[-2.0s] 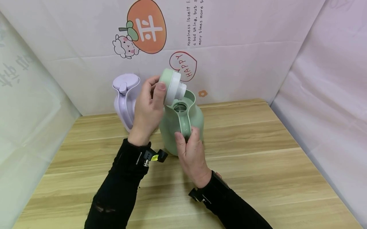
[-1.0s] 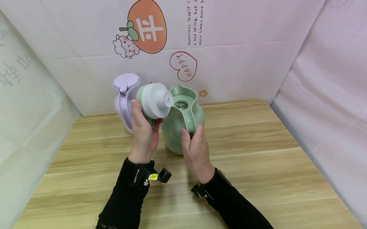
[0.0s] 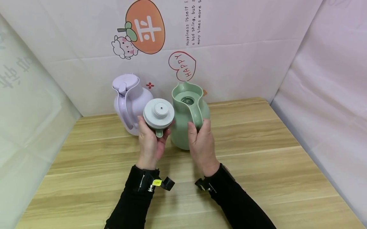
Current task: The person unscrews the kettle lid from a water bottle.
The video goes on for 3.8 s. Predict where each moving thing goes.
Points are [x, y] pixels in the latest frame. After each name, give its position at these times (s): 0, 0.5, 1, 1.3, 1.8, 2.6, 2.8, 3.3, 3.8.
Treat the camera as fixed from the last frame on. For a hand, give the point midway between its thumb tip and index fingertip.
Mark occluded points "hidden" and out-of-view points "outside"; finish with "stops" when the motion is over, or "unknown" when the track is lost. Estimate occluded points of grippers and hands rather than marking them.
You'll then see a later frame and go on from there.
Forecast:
green thermos kettle: [190, 116] [194, 114] [198, 111] [201, 110] [205, 108] [210, 106] [212, 105] [214, 103] [214, 102]
green and white kettle lid: [159, 114] [162, 119] [167, 121] [170, 122] [173, 123] [177, 125] [178, 124] [182, 123] [182, 122]
left hand: [153, 112] [155, 116] [160, 118] [165, 119] [177, 127] [183, 132] [185, 132] [187, 130] [187, 129]
right hand: [197, 121] [202, 119] [209, 115] [211, 113] [215, 111] [222, 108] [223, 106] [226, 101] [226, 101]

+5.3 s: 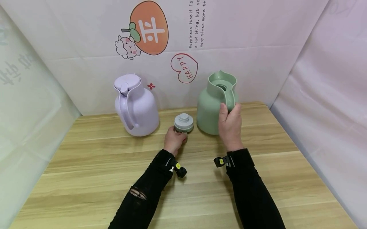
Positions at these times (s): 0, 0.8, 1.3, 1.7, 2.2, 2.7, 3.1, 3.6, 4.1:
right hand: [230, 104] [231, 103] [230, 103] [230, 104] [230, 106] [230, 109] [229, 110] [228, 112] [232, 110]

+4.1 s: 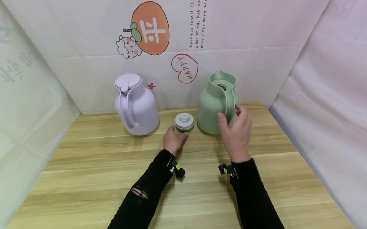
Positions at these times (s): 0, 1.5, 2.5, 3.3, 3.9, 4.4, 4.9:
left hand: [184, 129] [138, 126] [134, 108] [133, 106] [134, 107] stops
right hand: [231, 110] [186, 136] unknown

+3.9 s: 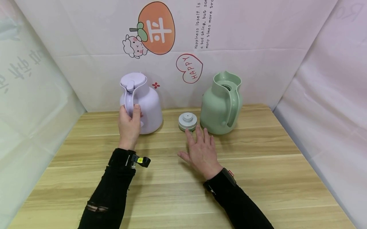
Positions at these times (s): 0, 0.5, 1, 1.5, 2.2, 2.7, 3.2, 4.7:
purple thermos kettle: [140, 104] [140, 104] [141, 105] [142, 107] [143, 110] [143, 112] [143, 112] [148, 116]
purple kettle lid: [133, 80] [133, 80] [133, 80] [133, 80] [133, 80] [133, 80] [133, 80] [142, 93]
left hand: [139, 105] [138, 107] [139, 108] [139, 110] [139, 112] [140, 113] [141, 114] [148, 120]

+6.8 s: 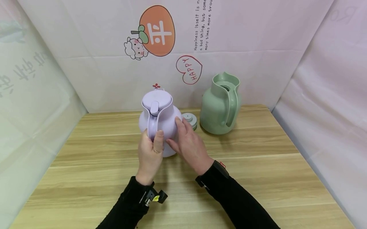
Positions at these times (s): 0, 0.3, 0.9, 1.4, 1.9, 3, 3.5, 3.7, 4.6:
purple thermos kettle: [160, 124] [161, 125] [162, 125] [162, 125] [163, 125] [165, 130] stops
left hand: [165, 132] [166, 133] [168, 133] [169, 133] [169, 135] [174, 137] stops
right hand: [175, 129] [177, 130] [178, 131] [179, 132] [179, 132] [162, 97] [150, 96] [152, 100] [156, 101]

